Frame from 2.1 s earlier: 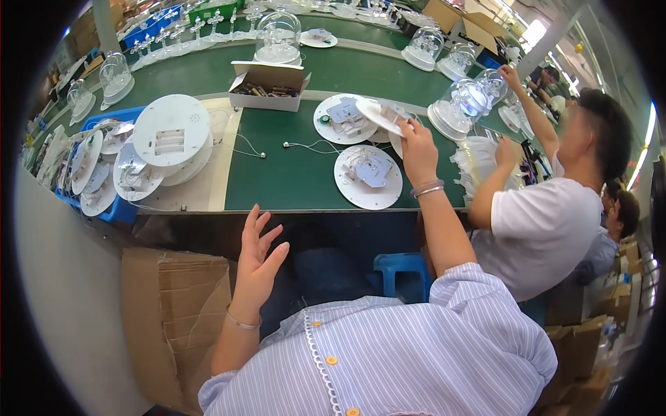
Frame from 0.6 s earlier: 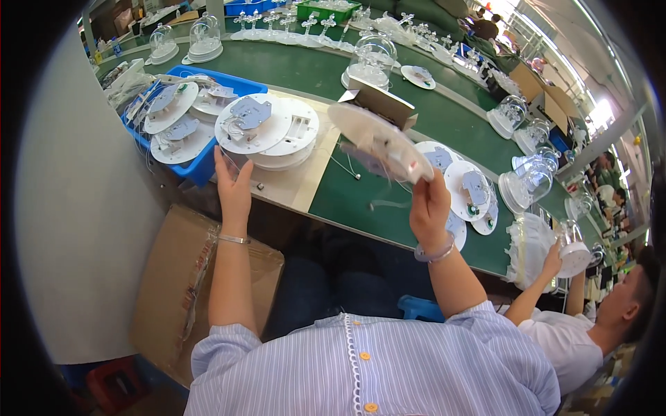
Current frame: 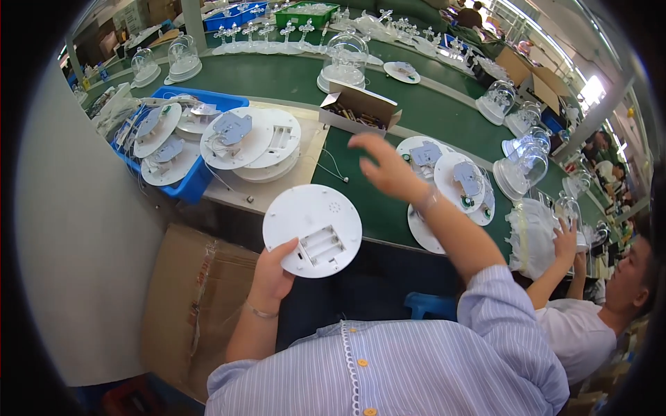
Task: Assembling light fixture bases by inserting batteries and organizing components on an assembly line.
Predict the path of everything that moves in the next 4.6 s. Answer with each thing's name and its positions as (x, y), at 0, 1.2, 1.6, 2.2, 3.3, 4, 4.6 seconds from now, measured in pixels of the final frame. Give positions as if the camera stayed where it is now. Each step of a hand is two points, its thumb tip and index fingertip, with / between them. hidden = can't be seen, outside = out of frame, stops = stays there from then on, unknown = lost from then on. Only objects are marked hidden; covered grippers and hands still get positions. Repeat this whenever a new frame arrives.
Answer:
round white lamp base: (312, 231) (332, 248) (315, 230) (323, 250) (328, 245) (331, 247) (326, 240)
gold and blue battery: hidden hidden (361, 168) (355, 237) (334, 244) (339, 246) (336, 238)
gold and blue battery: hidden hidden (375, 182) (389, 230) hidden (360, 243) hidden
left hand: (295, 241)/(298, 222) (314, 259)/(317, 244) (305, 245)/(300, 225) (310, 259)/(303, 234) (316, 255)/(310, 234) stops
right hand: (367, 163)/(354, 147) (357, 101)/(359, 106) (369, 160)/(356, 171) (361, 238)/(363, 226) (346, 237)/(360, 208) (354, 250)/(353, 219) (366, 251)/(356, 234)

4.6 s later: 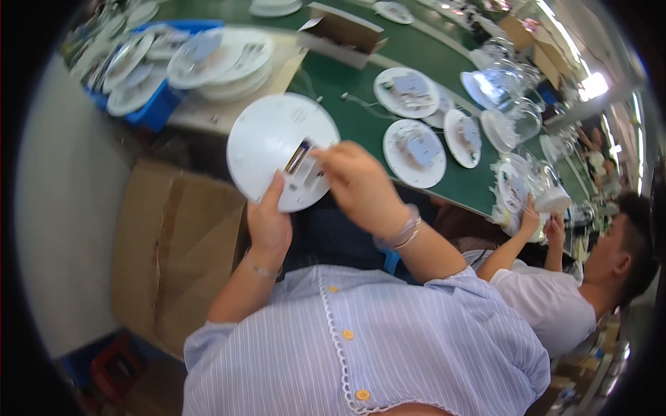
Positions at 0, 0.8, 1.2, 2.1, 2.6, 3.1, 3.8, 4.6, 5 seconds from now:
round white lamp base: (283, 152) (264, 162) (284, 153) (298, 158) (252, 139) (253, 142) (247, 136) (267, 141) (271, 138)
gold and blue battery: (298, 157) (277, 166) (297, 161) (302, 167) (256, 151) (260, 150) (259, 138) (279, 146) (276, 143)
gold and blue battery: hidden hidden (312, 164) (312, 175) (267, 158) (269, 156) (270, 141) (290, 152) (288, 152)
gold and blue battery: hidden hidden hidden hidden hidden hidden (301, 119) (301, 159) (299, 160)
left hand: (274, 175)/(269, 156) (255, 183)/(260, 168) (264, 183)/(265, 159) (299, 188)/(284, 160) (260, 171)/(241, 142) (249, 166)/(237, 149) (242, 162)/(240, 146) (259, 168)/(256, 150) (249, 169)/(247, 146)
right hand: (330, 170)/(319, 150) (284, 195)/(295, 188) (308, 196)/(301, 182) (332, 162)/(331, 156) (333, 69)/(328, 66) (350, 52)/(347, 50) (300, 122)/(303, 113) (309, 131)/(308, 132) (329, 133)/(310, 107)

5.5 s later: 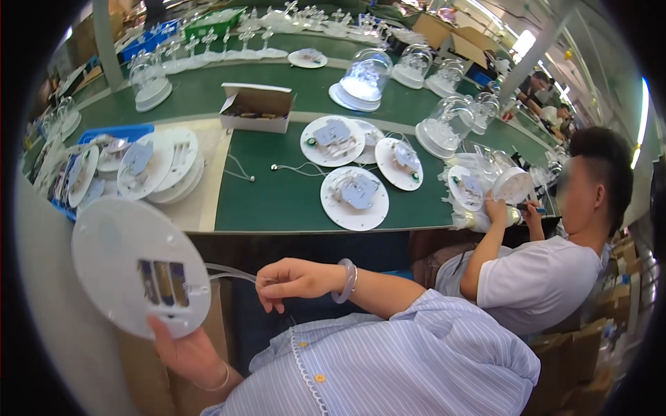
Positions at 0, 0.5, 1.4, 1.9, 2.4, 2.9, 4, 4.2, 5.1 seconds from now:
round white lamp base: (140, 268) (133, 318) (144, 299) (362, 138) (382, 141) stops
round white lamp base: (145, 165) (145, 165) (145, 165) (145, 165) (145, 165) (145, 168) (239, 179) (255, 195) (242, 221)
gold and blue battery: (149, 282) (158, 285) (175, 292) (369, 148) hidden hidden hidden hidden hidden
gold and blue battery: (163, 283) (170, 290) (182, 303) (376, 153) hidden hidden hidden hidden hidden
gold and blue battery: (179, 284) (182, 295) (190, 315) (382, 160) hidden hidden hidden hidden hidden
left hand: (146, 322)/(143, 295) (162, 339)/(150, 342) (184, 334)/(170, 311) (262, 257)/(240, 223) (204, 232)/(186, 212) (153, 186)/(173, 192) (204, 228)/(202, 217) (185, 244)/(193, 238) unknown
right hand: (265, 296)/(268, 303) (277, 295)/(271, 297) (293, 300)/(253, 262) (392, 156)/(390, 146) (393, 165)/(389, 149) (389, 160)/(393, 146) (281, 154)/(259, 155) (294, 165)/(269, 169) (236, 123)/(243, 114)

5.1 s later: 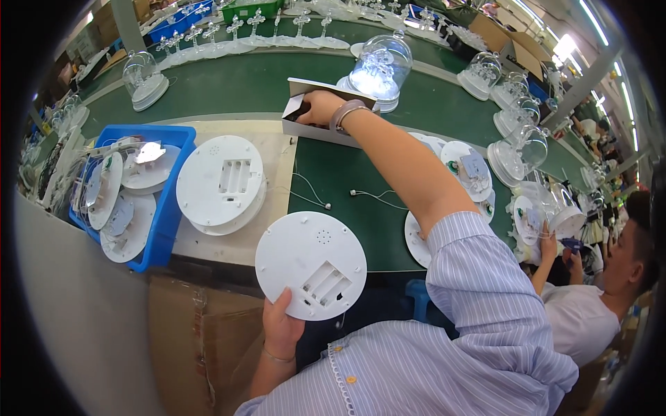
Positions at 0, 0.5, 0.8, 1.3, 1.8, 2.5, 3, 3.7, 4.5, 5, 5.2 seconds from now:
round white lamp base: (329, 262) (316, 261) (303, 264) (319, 271) (338, 301) (359, 327) (344, 329) (341, 329) (341, 325) (323, 321) (316, 318)
gold and blue battery: hidden hidden hidden (317, 105) (382, 187) (356, 301) (341, 291) (346, 293) (345, 298) (322, 286) (315, 284)
gold and blue battery: hidden hidden hidden hidden (384, 189) (398, 229) (410, 266) hidden hidden (371, 223) (365, 222)
gold and blue battery: hidden hidden hidden hidden (387, 191) (404, 232) (418, 270) hidden hidden (378, 227) (380, 230)
right hand: (299, 124)/(305, 113) (296, 125)/(290, 116) (297, 125)/(288, 121) (323, 107)/(319, 109) (377, 170)/(372, 178) (372, 295)/(356, 293) (397, 243)/(381, 241) (359, 290)/(378, 258) (358, 292)/(377, 257) (366, 205)/(365, 220) (371, 211)/(361, 220)

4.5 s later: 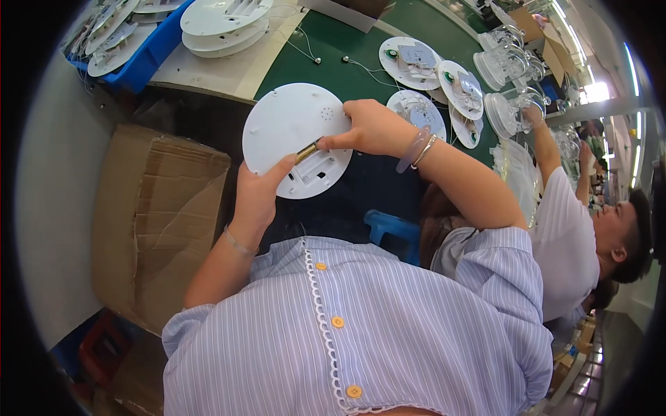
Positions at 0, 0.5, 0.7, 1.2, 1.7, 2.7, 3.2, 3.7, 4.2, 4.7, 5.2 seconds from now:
round white lamp base: (297, 140) (279, 121) (273, 122) (287, 123) (288, 123) (282, 117) (286, 120) (288, 120) (274, 111) (216, 128) (81, 155)
gold and blue battery: (307, 152) (287, 128) (280, 126) (298, 128) (298, 128) (291, 124) (298, 127) (298, 128) (285, 121) (185, 133) (82, 167)
gold and blue battery: hidden (356, 84) (351, 80) (314, 140) (305, 140) (303, 130) (307, 135) (307, 137) (294, 130) (198, 144) (98, 175)
gold and blue battery: hidden (362, 91) (364, 93) hidden hidden (365, 120) (329, 143) (316, 147) (302, 139) (208, 155) (113, 183)
left hand: (289, 155)/(284, 135) (277, 142)/(263, 117) (270, 139)/(258, 118) (276, 136)/(270, 120) (286, 145)/(275, 122) (286, 144)/(268, 117) (283, 146)/(270, 122) (285, 145)/(271, 122) (270, 141)/(257, 116) (175, 186)/(212, 128) (125, 170)/(93, 172)
right hand: (322, 145)/(351, 126) (357, 65)/(352, 80) (360, 71)/(347, 78) (317, 148)/(310, 134) (315, 153)/(309, 124) (366, 128)/(368, 96) (332, 150)/(332, 128) (331, 127)/(330, 113) (311, 123)/(317, 109) (330, 192)/(304, 233) (323, 199)/(311, 215)

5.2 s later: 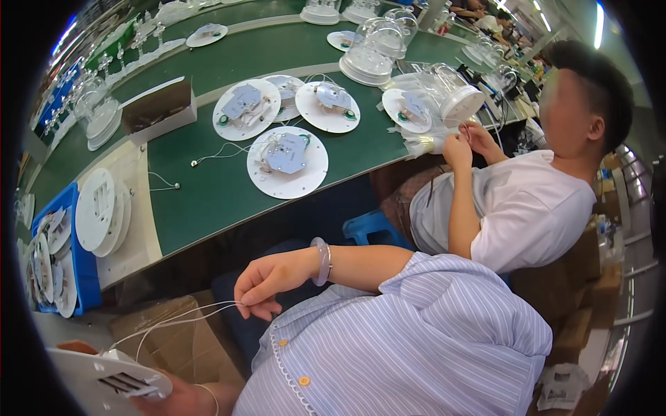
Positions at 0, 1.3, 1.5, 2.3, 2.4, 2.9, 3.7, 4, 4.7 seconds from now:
round white lamp base: (106, 379) (178, 248) (241, 126) (305, 94) stops
round white lamp base: (96, 208) (96, 208) (96, 208) (96, 208) (98, 208) (98, 203) (169, 230) (177, 230) (141, 256)
gold and blue battery: (112, 384) (195, 259) (251, 139) hidden hidden hidden hidden hidden hidden
gold and blue battery: (124, 382) (211, 259) (261, 143) hidden hidden hidden hidden hidden hidden
gold and blue battery: (135, 380) (227, 258) hidden hidden hidden hidden hidden hidden hidden
left hand: (135, 368)/(120, 382) (199, 296)/(169, 273) (193, 284)/(156, 259) (108, 254)/(94, 253) (94, 249)/(92, 252) (90, 240)/(95, 249) (187, 275)/(171, 258) (187, 281)/(164, 257) (143, 288)/(140, 285)
right hand: (244, 303)/(250, 317) (220, 254)/(201, 213) (270, 143)/(270, 118) (293, 128)/(311, 111) (284, 144)/(317, 130) (174, 116)/(174, 114) (148, 134)/(146, 129) (152, 138)/(149, 132) (147, 129)/(150, 123)

